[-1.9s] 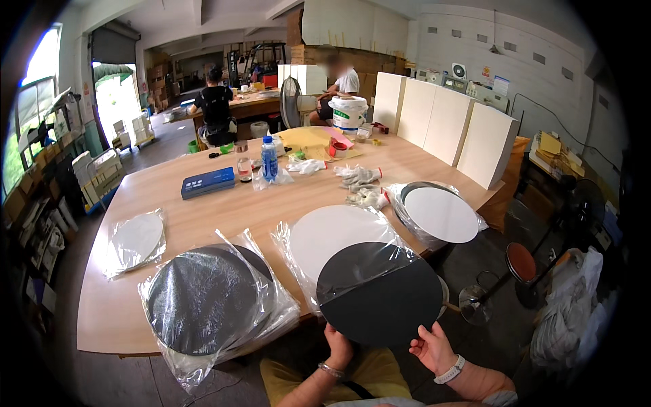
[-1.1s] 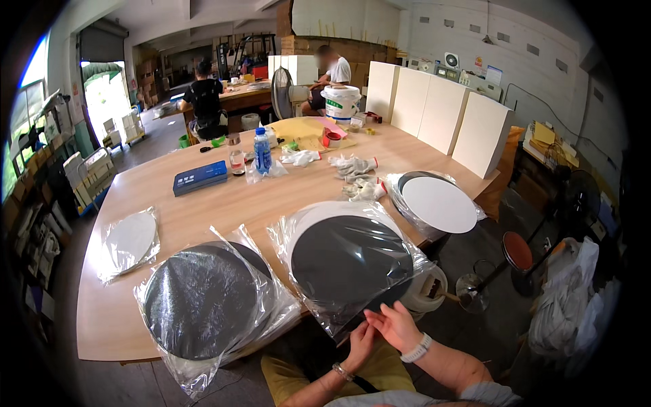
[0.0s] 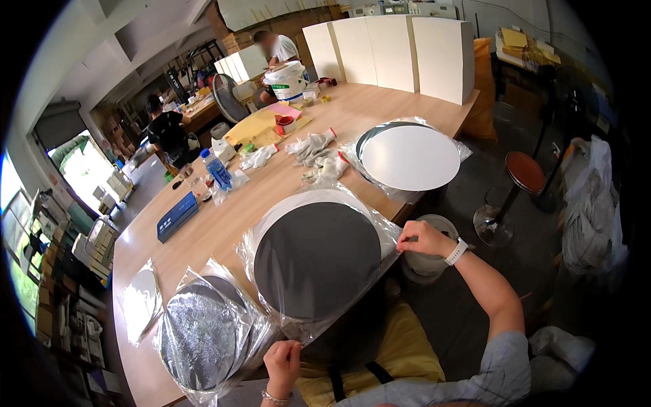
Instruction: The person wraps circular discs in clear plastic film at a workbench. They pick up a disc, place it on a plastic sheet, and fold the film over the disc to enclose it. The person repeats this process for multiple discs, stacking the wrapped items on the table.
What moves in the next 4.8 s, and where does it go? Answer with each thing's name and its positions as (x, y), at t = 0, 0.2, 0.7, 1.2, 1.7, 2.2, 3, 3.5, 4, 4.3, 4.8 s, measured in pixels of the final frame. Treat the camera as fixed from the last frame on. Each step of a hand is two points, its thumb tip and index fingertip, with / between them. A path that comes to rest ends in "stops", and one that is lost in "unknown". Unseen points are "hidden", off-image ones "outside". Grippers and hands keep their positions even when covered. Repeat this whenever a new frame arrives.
black disc: (317, 260) (316, 259) (314, 259) (363, 257) (502, 172) (447, 133) (405, 152) stops
clear plastic bag with white discs: (317, 257) (317, 257) (316, 256) (367, 264) (505, 178) (448, 135) (406, 154) stops
white disc: (410, 158) (410, 158) (410, 158) (410, 158) (401, 155) (405, 213) (332, 275) (294, 297) (300, 354) (310, 372) (279, 377)
left hand: (299, 343)/(298, 344) (294, 333)/(297, 340) (287, 334)/(295, 338) (303, 341)/(309, 342) (409, 179)/(415, 184) (390, 257)/(386, 248) (346, 343)/(343, 332) (215, 371)/(195, 359) (230, 384)/(218, 370) (223, 378)/(218, 362) (219, 373)/(210, 358)
right hand: (399, 247)/(400, 246) (389, 246)/(393, 245) (410, 261)/(400, 271) (423, 266)/(421, 264) (534, 220)/(536, 219) (473, 165)/(474, 167) (432, 278)/(410, 293) (384, 294)/(372, 292) (372, 321)/(362, 321) (383, 334)/(372, 335) (356, 349)/(347, 350)

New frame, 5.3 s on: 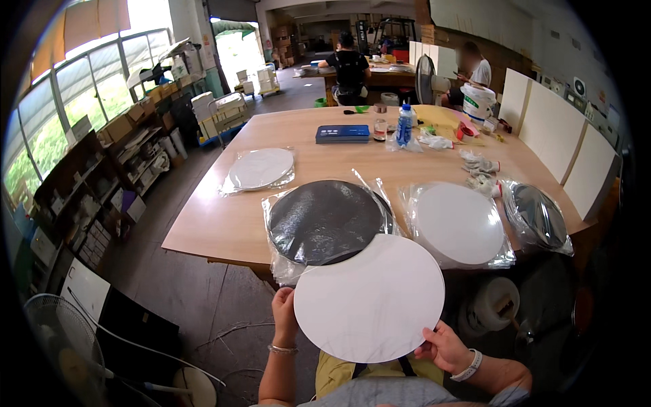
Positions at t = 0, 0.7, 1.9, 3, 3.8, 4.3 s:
white disc: (369, 299) (368, 296) (318, 234) hidden hidden hidden
clear plastic bag with black discs: (324, 223) (322, 227) (320, 234) (325, 237) (334, 231) (331, 234)
left hand: (296, 291)/(292, 289) (349, 308)/(348, 302) (346, 299)/(354, 298) (265, 260)/(254, 250) (281, 304)/(277, 308) (281, 295)/(274, 300)
right hand: (426, 329)/(418, 326) (427, 326)/(419, 323) (342, 280)/(330, 284) (390, 219)/(381, 209) (402, 240)/(402, 243) (394, 245)/(397, 246)

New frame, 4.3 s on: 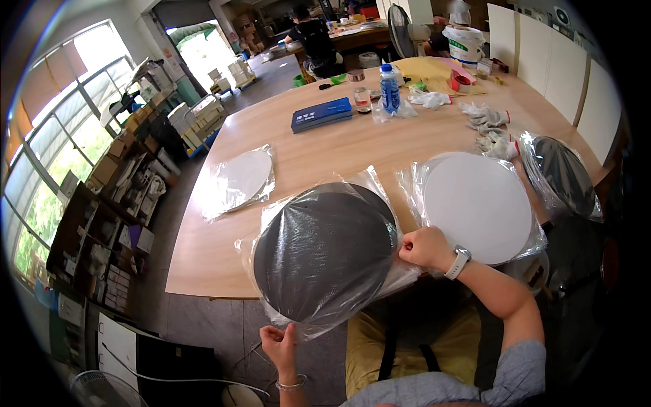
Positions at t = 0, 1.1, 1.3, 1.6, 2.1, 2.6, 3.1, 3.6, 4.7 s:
clear plastic bag with black discs: (323, 256) (343, 279) (467, 200) (578, 154) (561, 180) (561, 172) stops
left hand: (287, 326)/(282, 331) (322, 358)/(325, 350) (344, 355)/(348, 346) (361, 343)/(364, 334) (382, 340)/(384, 332) (462, 262)/(466, 249) (462, 250)/(460, 248) (471, 230)/(472, 225) (463, 265)/(471, 225)
right hand: (404, 249)/(408, 248) (399, 301)/(391, 296) (520, 253)/(513, 247) (590, 191)/(586, 190) (581, 204)/(575, 211) (533, 223)/(532, 217) (476, 251)/(476, 247) (487, 253)/(487, 253) (529, 277)/(530, 271)

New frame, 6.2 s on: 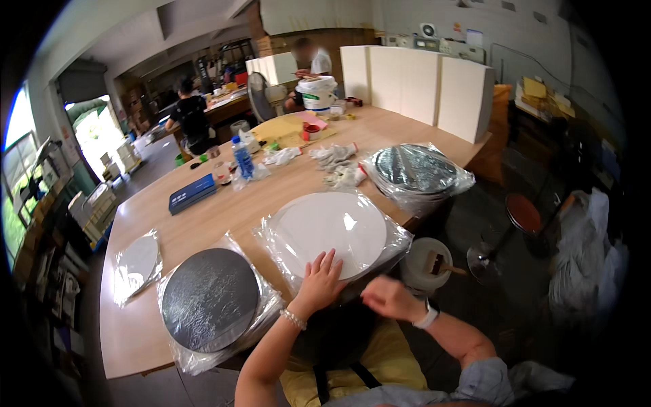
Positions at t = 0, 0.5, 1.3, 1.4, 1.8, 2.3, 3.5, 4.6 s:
clear plastic bag with white discs: (330, 236) (340, 234) (349, 226) stops
left hand: (345, 283)/(339, 262) (350, 284)/(356, 275) (350, 264)/(359, 254) (352, 266)/(360, 256) (352, 268)/(356, 258) (352, 273)/(354, 259) (353, 273)/(351, 261) (350, 263)/(362, 252)
right hand: (371, 302)/(372, 299) (386, 260)/(380, 241) (386, 257)/(383, 238) (386, 257)/(384, 238) (386, 259)/(385, 234) stops

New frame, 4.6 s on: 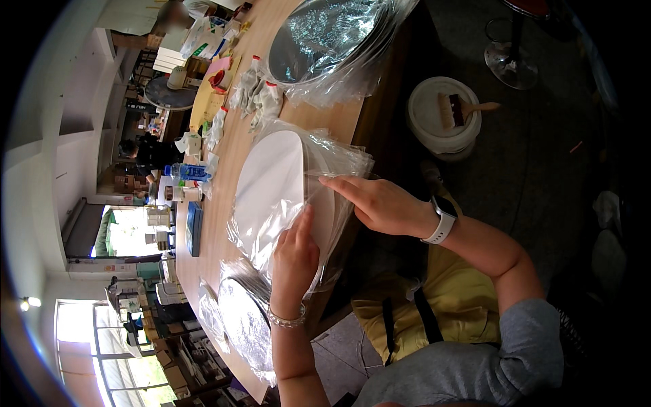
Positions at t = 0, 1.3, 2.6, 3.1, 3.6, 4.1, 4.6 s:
clear plastic bag with white discs: (273, 201) (272, 201) (272, 203) (274, 203) (273, 204) (273, 219) (261, 236)
white disc: hidden hidden hidden hidden hidden (273, 214) (317, 277)
left hand: (311, 239)/(315, 218) (326, 240)/(315, 226) (327, 239)/(313, 222) (323, 238)/(317, 218) (320, 239)/(316, 211) (346, 263)/(342, 247) (373, 253)/(361, 233)
right hand: (357, 203)/(324, 174) (358, 203)/(324, 173) (359, 202)/(325, 171) (358, 202)/(326, 170) (357, 201)/(327, 171) (318, 207)/(320, 205) (425, 227)/(413, 215)

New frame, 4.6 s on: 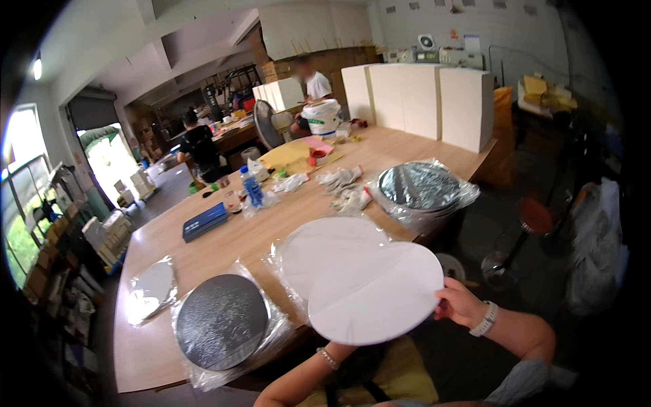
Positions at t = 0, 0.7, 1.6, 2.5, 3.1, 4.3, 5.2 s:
white disc: (376, 293) (424, 192) (425, 198) stops
left hand: (372, 323)/(374, 305) (370, 353)/(368, 333) (238, 353)/(232, 350) (236, 371)/(228, 366) outside/(234, 401) (256, 376)/(243, 346) (261, 372)/(246, 346)
right hand: (438, 293)/(432, 289) (450, 210)/(449, 208) (237, 330)/(227, 326) (239, 345)/(226, 340) (230, 342)/(219, 336) (275, 348)/(269, 342) (301, 353)/(294, 351)

